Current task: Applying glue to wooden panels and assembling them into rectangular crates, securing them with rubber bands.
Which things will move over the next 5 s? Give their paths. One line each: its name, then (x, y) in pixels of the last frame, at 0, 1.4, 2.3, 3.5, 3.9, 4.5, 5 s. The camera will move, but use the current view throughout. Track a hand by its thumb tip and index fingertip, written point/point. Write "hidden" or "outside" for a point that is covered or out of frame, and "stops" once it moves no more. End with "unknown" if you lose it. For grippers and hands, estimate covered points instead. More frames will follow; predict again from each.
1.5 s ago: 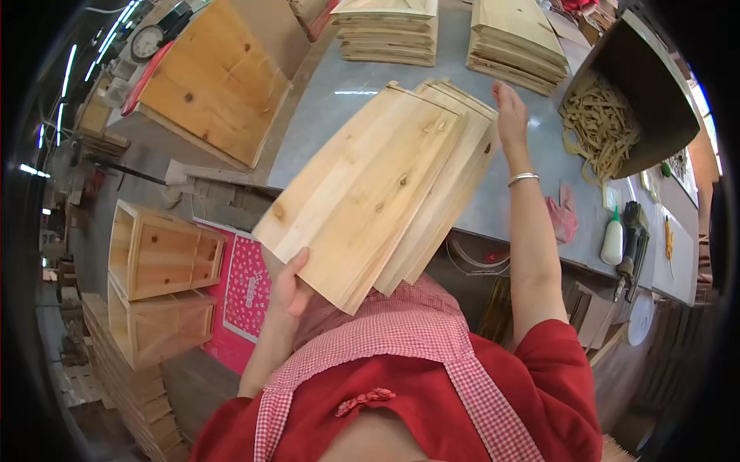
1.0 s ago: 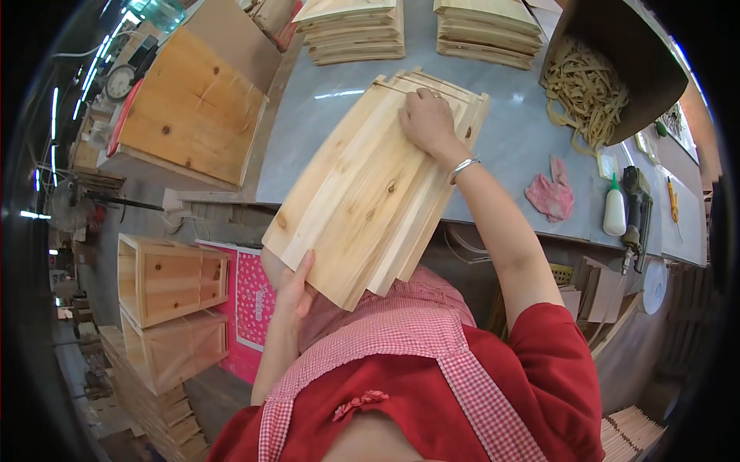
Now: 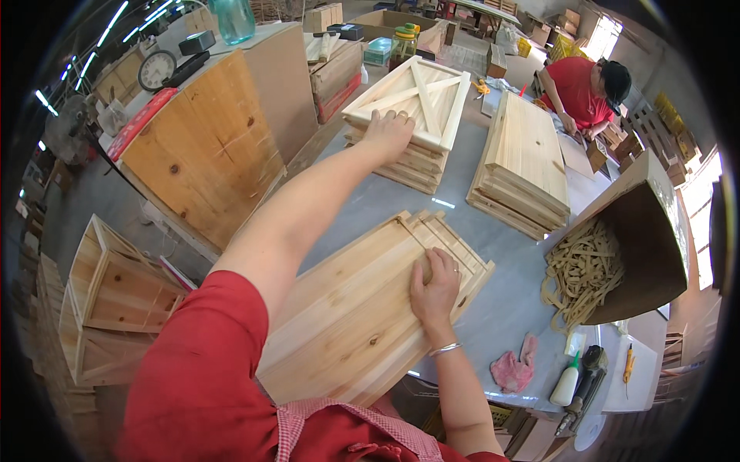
cross-braced wooden panel with dark streak: (410, 98) (305, 315) (321, 313) (306, 293) (330, 308) stops
tapered wooden panel with small knots: (347, 312) (350, 358) (344, 370) (352, 331) (372, 349) stops
tapered wooden panel with several dark knots: (462, 263) (376, 360) (367, 370) (376, 336) (395, 348) stops
tapered pale wooden panel: (478, 281) (414, 349) (398, 362) (408, 332) (425, 338) (419, 343) (419, 343)
white glue bottle with green nozzle: (565, 383) (565, 383) (565, 383) (565, 383) (576, 376) (551, 294) (490, 246)
left hand: (401, 148)/(408, 122) (230, 340)/(244, 334) (245, 345)/(252, 340) (205, 334)/(193, 317) (375, 287)/(379, 262) (377, 291)/(380, 265) (383, 293)/(383, 265)
right hand: (420, 265)/(430, 251) (448, 239)/(442, 231) (411, 261)/(413, 254) (541, 347)/(568, 344) (566, 378)/(582, 385) (562, 302)/(571, 297) (494, 242)/(509, 238)

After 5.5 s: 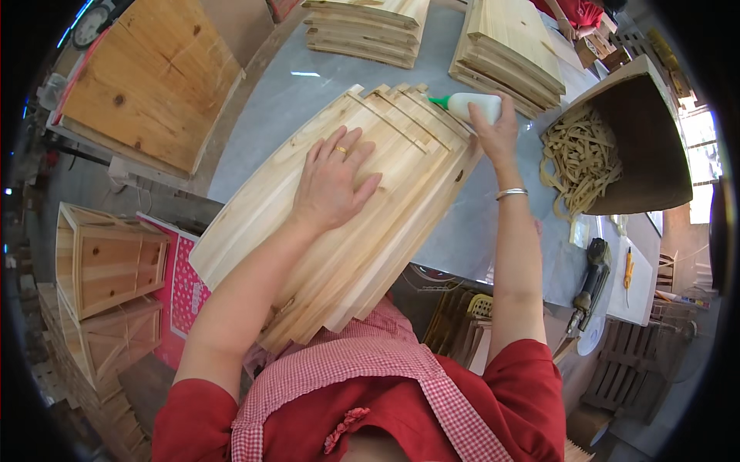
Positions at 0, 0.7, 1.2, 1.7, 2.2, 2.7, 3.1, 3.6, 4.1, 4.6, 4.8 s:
white glue bottle with green nozzle: (472, 107) (458, 106) (505, 151) (427, 109) (495, 164) (396, 106) (469, 166) (484, 184) (435, 237) (341, 346) (345, 344)
right hand: (472, 106)/(492, 95) (461, 101)/(479, 94) (508, 152)/(525, 141) (429, 104)/(451, 94) (497, 162)/(516, 150) (399, 103)/(422, 89) (468, 168)/(490, 150) (498, 183)/(503, 183) (449, 235)/(458, 225) (347, 347)/(362, 323) (350, 347)/(366, 324)

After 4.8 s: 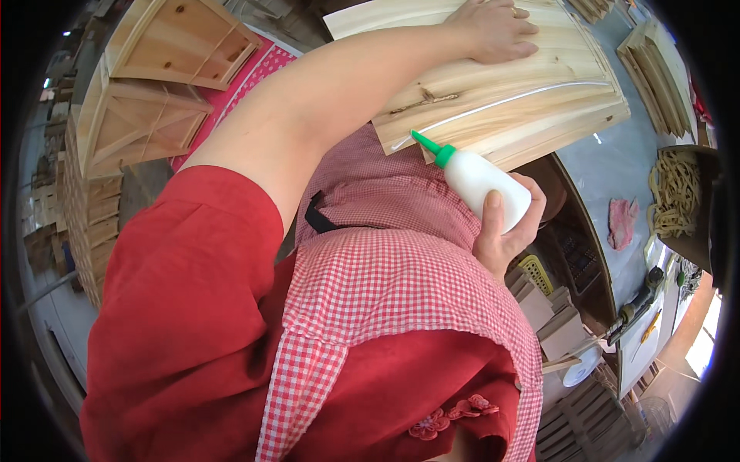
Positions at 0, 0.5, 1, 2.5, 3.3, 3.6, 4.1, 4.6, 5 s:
tapered wooden panel with small knots: (503, 114) (503, 114) (503, 114) (503, 114) (503, 114) (503, 114) (503, 114) (503, 114) (486, 103)
tapered wooden panel with several dark knots: (530, 127) (530, 127) (530, 127) (530, 127) (530, 127) (530, 127) (530, 127) (530, 127) (512, 121)
white glue bottle with green nozzle: (481, 185) (613, 173) (631, 149) (511, 195) (636, 152) (629, 158) (562, 201) (526, 216) (573, 209)
left hand: (532, 49)/(527, 33) (518, 47)/(523, 27) (517, 50)/(522, 29) (529, 49)/(531, 29) (516, 49)/(521, 28) (511, 46)/(520, 27) (528, 47)/(527, 25) (508, 15)/(506, 1) (359, 82)/(387, 82)
right hand: (487, 190)/(510, 176) (619, 189)/(616, 186) (636, 154)/(632, 161) (512, 203)/(530, 189) (640, 155)/(638, 167) (633, 161)/(632, 172) (567, 209)/(577, 207) (527, 222)/(546, 216) (584, 223)/(583, 213)

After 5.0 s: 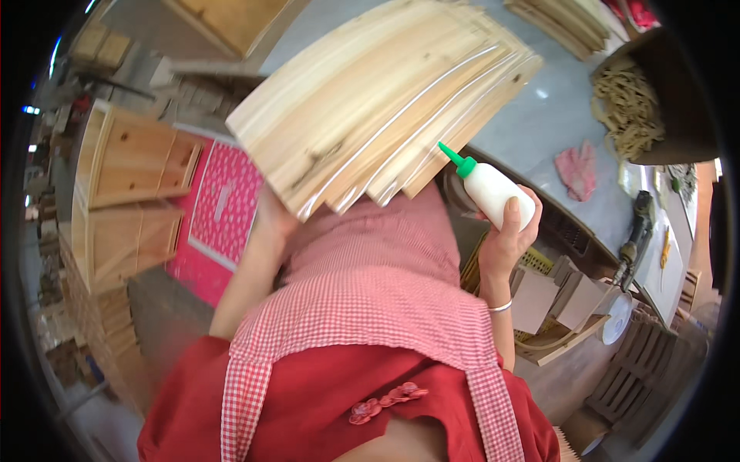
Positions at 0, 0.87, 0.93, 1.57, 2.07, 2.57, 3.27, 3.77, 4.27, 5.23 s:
cross-braced wooden panel with dark streak: (347, 98) (343, 92) (344, 94) (341, 87) (331, 92) (331, 83) (330, 109) (347, 105) (364, 96) (264, 30)
tapered wooden panel with small knots: (402, 125) (387, 114) (387, 117) (387, 111) (383, 108) (377, 98) (396, 120) (415, 124) (426, 123) outside
tapered wooden panel with several dark knots: (431, 129) (420, 123) (421, 125) (423, 119) (421, 117) (416, 106) (435, 125) (444, 127) (449, 125) (400, 66)
tapered pale wooden panel: (468, 127) (454, 125) (455, 128) (455, 124) (462, 117) (451, 108) (465, 123) (468, 124) (477, 116) (463, 145)
white glue bottle with green nozzle: (495, 193) (577, 91) (579, 93) (542, 148) (501, 192) (541, 197) (620, 215) stops
left hand: (278, 161)/(303, 150) (321, 171)/(351, 167) (321, 173)/(351, 169) (316, 153)/(359, 147) (319, 147)/(365, 138) (327, 160)/(357, 150) (357, 153)/(385, 149) (390, 175)/(397, 161) (248, 145)/(287, 137) (145, 201)/(185, 126)
right hand: (518, 198)/(519, 187) (586, 88)/(590, 99) (586, 88)/(592, 100) (554, 143)/(564, 140) (516, 193)/(532, 177) (561, 208)/(565, 196) (563, 173)/(572, 159) (532, 180)/(548, 161) (558, 177)/(568, 168) (652, 73)/(644, 49)

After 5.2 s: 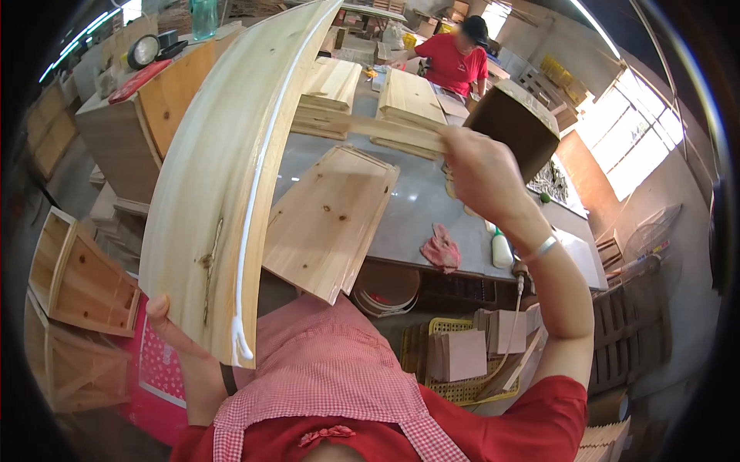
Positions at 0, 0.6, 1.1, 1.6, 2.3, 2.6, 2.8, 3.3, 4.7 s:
cross-braced wooden panel with dark streak: (220, 185) (266, 193) (246, 209) (221, 238) (222, 228) (244, 215) (258, 207) (283, 188) (306, 190)
tapered wooden panel with small knots: (387, 129) (532, 91) hidden hidden (341, 212) (355, 211) (363, 219) (362, 225) (365, 233)
left hand: (156, 301)/(188, 249) (226, 277)/(243, 242) (227, 274)/(237, 246) (202, 312)/(212, 278) (185, 317)/(190, 276) (196, 296)/(206, 257) (224, 284)/(225, 251) (273, 245)/(261, 225) (293, 250)/(286, 234)
right hand: (453, 156)/(446, 146) (555, 125)/(553, 106) unknown

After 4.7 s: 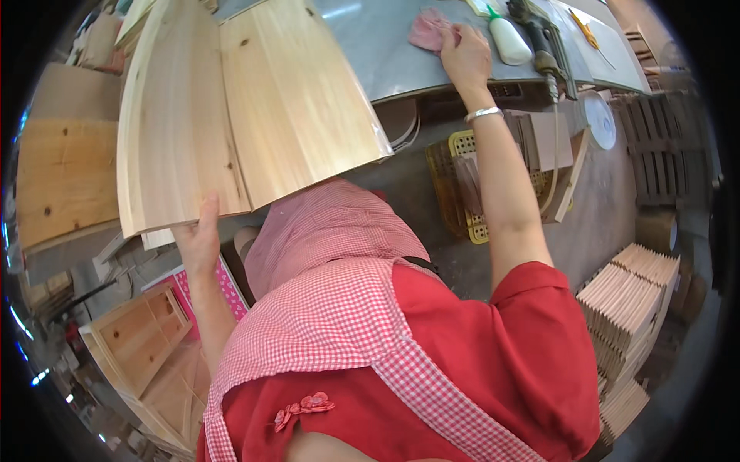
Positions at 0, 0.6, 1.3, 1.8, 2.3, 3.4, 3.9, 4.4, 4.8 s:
cross-braced wooden panel with dark streak: (179, 121) (180, 123) (170, 130) (172, 126) (167, 134) (187, 116) (165, 155) (173, 184) (173, 184)
thin square base board: (467, 182) (497, 179) (522, 157) outside outside outside outside (207, 10) (207, 10)
left hand: (211, 195)/(197, 181) (204, 193)/(176, 176) (213, 190)/(204, 176) (224, 200)/(210, 181) (225, 213)/(207, 195) (244, 221)/(229, 200) (229, 194)/(200, 147) (255, 246)/(251, 232) (271, 225)/(274, 230)
right hand: (449, 35)/(458, 33) (477, 208)/(495, 195) (541, 189)/(540, 178) outside outside outside unknown

